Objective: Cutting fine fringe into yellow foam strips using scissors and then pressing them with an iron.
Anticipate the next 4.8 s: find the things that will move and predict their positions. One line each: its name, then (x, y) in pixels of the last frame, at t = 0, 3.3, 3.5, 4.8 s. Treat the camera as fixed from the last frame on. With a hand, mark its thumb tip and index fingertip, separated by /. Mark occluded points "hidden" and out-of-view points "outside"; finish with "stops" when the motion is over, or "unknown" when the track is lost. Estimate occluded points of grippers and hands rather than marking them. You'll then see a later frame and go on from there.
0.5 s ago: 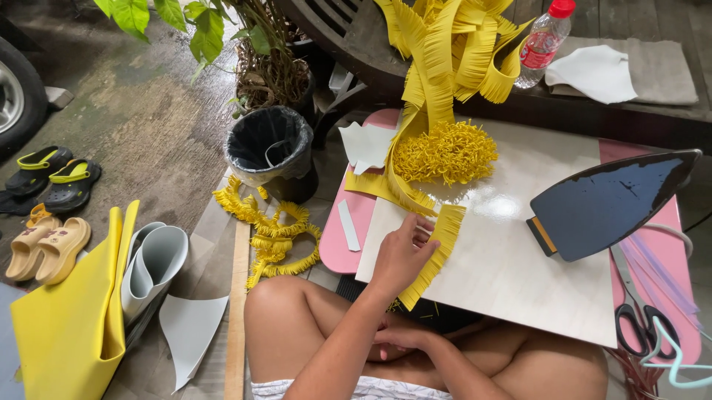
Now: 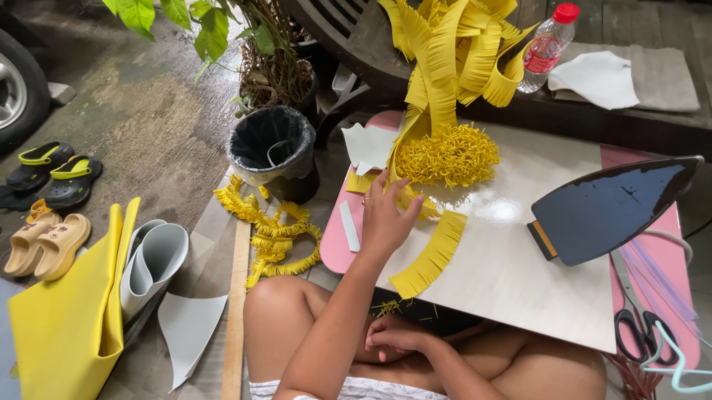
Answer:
longer yellow fringed foam strip: (409, 198) (405, 335) (409, 353) outside
left hand: (420, 201)/(407, 185) (397, 342)/(399, 346) (399, 354)/(405, 356) outside/(396, 397)
right hand: (371, 344)/(372, 350) (389, 368)/(391, 357) (398, 383)/(392, 370) (405, 396)/(416, 356)

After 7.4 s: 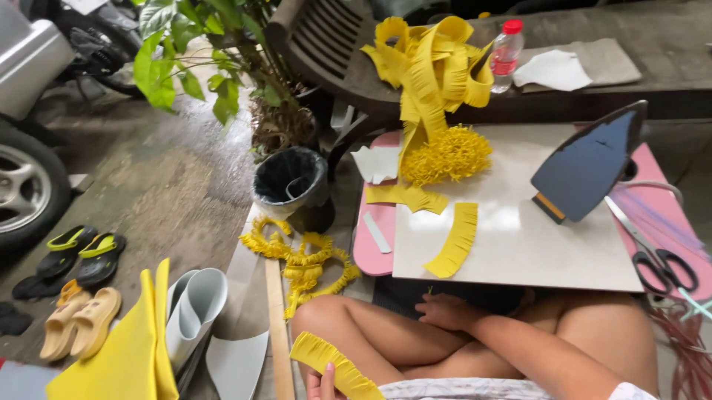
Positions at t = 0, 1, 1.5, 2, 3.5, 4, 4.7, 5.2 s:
longer yellow fringed foam strip: (337, 368) hidden hidden (375, 355) (477, 381) (418, 385) (293, 311) (448, 215)
right hand: (423, 322)/(419, 313) (430, 311)/(431, 313) (432, 294)/(436, 296) outside/(446, 394) (460, 389)/(455, 377) (471, 381)/(465, 375) (457, 376)/(462, 387) (461, 362)/(469, 379)

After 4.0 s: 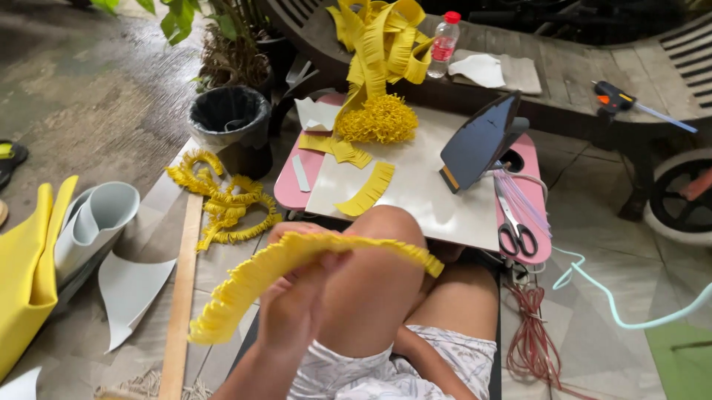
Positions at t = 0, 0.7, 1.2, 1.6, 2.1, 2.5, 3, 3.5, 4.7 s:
short yellow fringed foam strip: (372, 191) (372, 191) (372, 191) (372, 191) (350, 181) stops
longer yellow fringed foam strip: (303, 248) (212, 205) (373, 173) (298, 121) (317, 149) (382, 149) (411, 146) (424, 152) (411, 149)
black-handled scissors: (512, 224) (512, 224) (512, 224) (512, 224) (512, 224) (512, 224) (506, 229) (508, 237) (454, 240)
left hand: (328, 262)/(319, 236) (229, 212)/(237, 208) (395, 183)/(395, 183) (320, 132)/(322, 130) (330, 163)/(330, 159) (401, 161)/(404, 165) (424, 156)/(427, 160) (430, 165)/(430, 164) (412, 165)/(416, 164)
right hand: (370, 335)/(366, 332) (357, 326)/(360, 338) (364, 316)/(367, 331) (375, 267)/(372, 274) (364, 194)/(363, 183) (457, 210)/(454, 200) (502, 243)/(516, 232) (509, 252)/(518, 243) (456, 258)/(459, 251)

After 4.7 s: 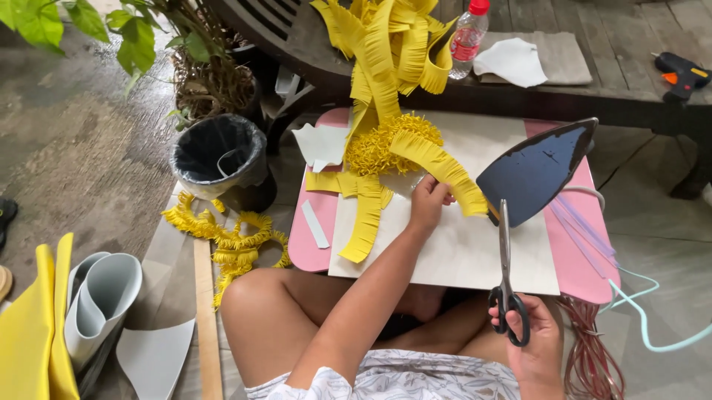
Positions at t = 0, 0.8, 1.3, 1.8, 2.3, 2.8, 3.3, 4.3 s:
longer yellow fringed foam strip: (443, 166) (441, 160) (441, 162) (437, 163) (439, 164) (447, 162) (454, 167) (451, 182)
black-handled scissors: (506, 287) (483, 256) (474, 236) (479, 234) (483, 235) (482, 237) (473, 240) (474, 242)
left hand: (445, 186)/(450, 183) (434, 182)/(445, 186) (435, 182)/(442, 190) (430, 180)/(434, 190) (432, 179)/(435, 190) (438, 177)/(448, 177) (451, 174)/(451, 180) (443, 175)/(447, 177)
right hand: (510, 315)/(512, 301) (484, 278)/(492, 265) (474, 255)/(482, 253) (482, 248)/(484, 250) (486, 251)/(486, 249) (487, 254)/(487, 247) (483, 259)/(482, 253) (484, 259)/(481, 254)

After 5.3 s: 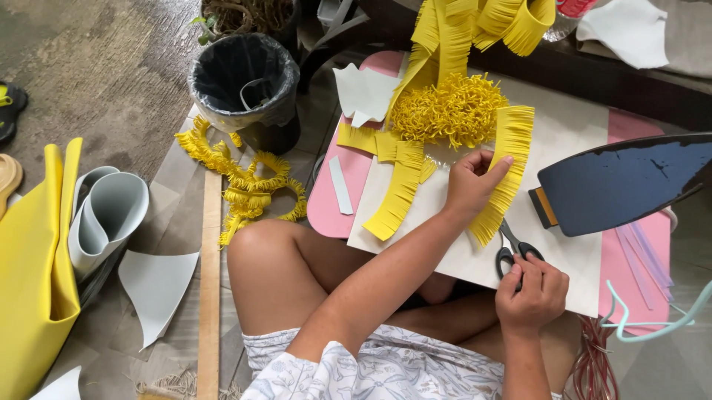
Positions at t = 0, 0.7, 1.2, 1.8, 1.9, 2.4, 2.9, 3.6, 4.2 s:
longer yellow fringed foam strip: (507, 176) (502, 177) (502, 179) (494, 185) (493, 184) (495, 184) (494, 178) (466, 192) (466, 192)
left hand: (507, 163)/(504, 167) (502, 163)/(498, 157) (506, 168)/(494, 152) (498, 170)/(496, 153) (496, 169)/(494, 151) (495, 167)/(495, 149) (494, 162)/(496, 152) (475, 163)/(464, 129) (259, 199)/(260, 194)

